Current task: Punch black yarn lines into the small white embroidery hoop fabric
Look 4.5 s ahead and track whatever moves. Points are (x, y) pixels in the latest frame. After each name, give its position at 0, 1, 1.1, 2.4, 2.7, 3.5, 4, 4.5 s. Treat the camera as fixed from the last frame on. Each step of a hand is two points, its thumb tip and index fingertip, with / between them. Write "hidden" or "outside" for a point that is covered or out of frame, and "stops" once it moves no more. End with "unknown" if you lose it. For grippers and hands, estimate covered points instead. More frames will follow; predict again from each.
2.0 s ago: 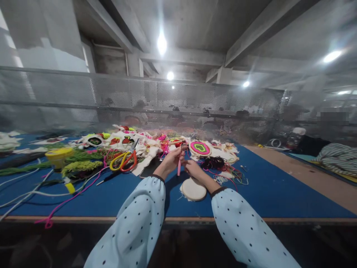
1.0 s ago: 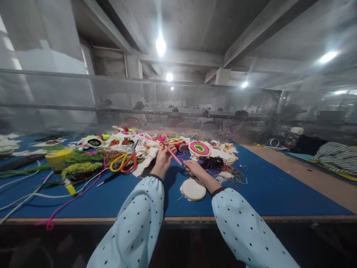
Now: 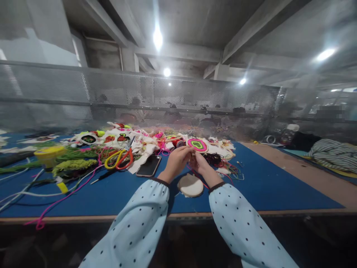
small white embroidery hoop: (191, 185) (191, 182) (189, 176) (184, 166) (185, 166) stops
pink punch needle: (191, 154) (210, 148) (211, 146) (198, 164) (203, 160) (199, 164) (199, 161) (199, 158)
left hand: (191, 155)/(194, 151) (189, 192)/(184, 175) (188, 186)/(181, 172) (184, 169)/(184, 162) (184, 173)/(183, 160) (183, 168)/(185, 162) stops

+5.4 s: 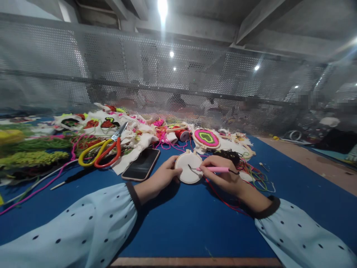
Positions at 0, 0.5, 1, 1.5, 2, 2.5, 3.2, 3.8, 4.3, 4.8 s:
small white embroidery hoop: (189, 167) (189, 168) (189, 168) (192, 173) (193, 173) (196, 176) (196, 176) (192, 172) stops
pink punch needle: (214, 169) (215, 168) (209, 166) (211, 162) (212, 160) (212, 161) (215, 162) (210, 167) (209, 170) (208, 178)
left hand: (187, 170)/(187, 160) (187, 171)/(186, 160) (187, 171)/(187, 159) (185, 176)/(187, 157) (185, 176)/(189, 163) (189, 179)/(191, 167) (190, 180)/(191, 166) (187, 175)/(187, 161) stops
right hand: (202, 170)/(201, 172) (203, 169)/(203, 166) (201, 168)/(200, 166) (203, 169)/(199, 166) (205, 164)/(203, 168) (204, 167)/(201, 165) (206, 167)/(203, 168) (202, 173)/(201, 174) (202, 176)/(200, 178) (198, 183)/(201, 185)

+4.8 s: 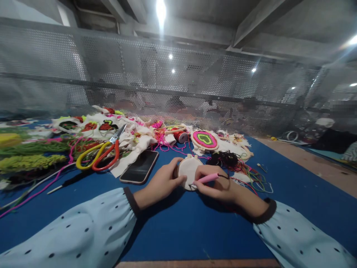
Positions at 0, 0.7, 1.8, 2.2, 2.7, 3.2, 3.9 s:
small white embroidery hoop: (190, 173) (191, 166) (189, 173) (191, 173) stops
pink punch needle: (206, 179) (199, 195) (202, 167) (203, 165) (203, 166) (201, 169) (204, 162)
left hand: (186, 177)/(187, 163) (188, 178)/(187, 182) (194, 195)/(196, 163) (195, 184)/(196, 169) (194, 184)/(195, 166) (186, 168)/(190, 169) (187, 170)/(187, 170)
right hand: (197, 185)/(199, 186) (190, 187)/(190, 185) (192, 176)/(193, 179) (192, 174)/(195, 178) (193, 175)/(194, 179) (192, 180)/(192, 179) (196, 171)/(194, 171)

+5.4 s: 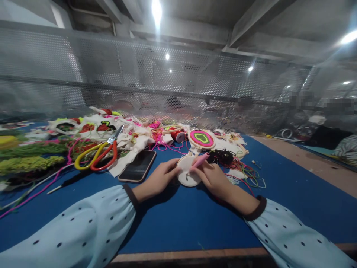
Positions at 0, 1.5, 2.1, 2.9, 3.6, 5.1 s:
pink punch needle: (200, 162) (202, 156) (203, 160) (195, 168) (200, 164) (205, 160)
left hand: (184, 168)/(188, 164) (186, 170)/(191, 162) (187, 171)/(192, 161) (189, 176)/(191, 161) (187, 177)/(187, 156) (189, 177)/(192, 160)
right hand: (191, 170)/(190, 169) (195, 163)/(192, 160) (194, 167)/(192, 163) (189, 172)/(186, 171) (191, 168)/(188, 167) (194, 166)/(193, 166)

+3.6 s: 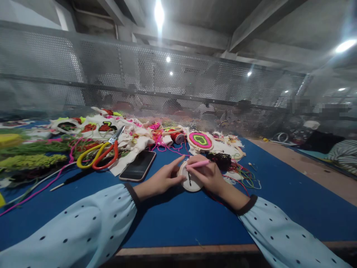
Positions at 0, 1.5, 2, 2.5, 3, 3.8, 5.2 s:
pink punch needle: (199, 165) (204, 161) (204, 160) (202, 160) (203, 159) (195, 162) (192, 173)
left hand: (186, 177)/(187, 157) (188, 177)/(191, 161) (189, 178)/(192, 162) (188, 178)/(192, 162) (187, 178)/(190, 163) (187, 176)/(191, 162) (183, 175)/(189, 159)
right hand: (190, 169)/(188, 167) (194, 166)/(192, 166) (194, 167)/(193, 168) (193, 167)/(193, 167) (194, 166)/(194, 165) (189, 172)/(187, 172) (187, 178)/(186, 177)

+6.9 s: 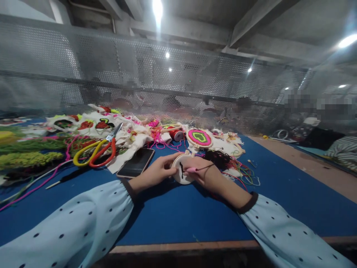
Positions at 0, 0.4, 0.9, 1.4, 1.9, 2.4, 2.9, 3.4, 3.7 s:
pink punch needle: (191, 170) (191, 170) (195, 162) (200, 155) (194, 162) (193, 162) (196, 164) (206, 156) (206, 156)
right hand: (187, 172)/(185, 172) (187, 171)/(186, 171) (190, 166)/(190, 168) (192, 162)/(191, 161) (188, 166)/(188, 166) (190, 164)/(190, 165) (190, 164)/(191, 165) (194, 159)/(196, 162) (195, 160)/(196, 162)

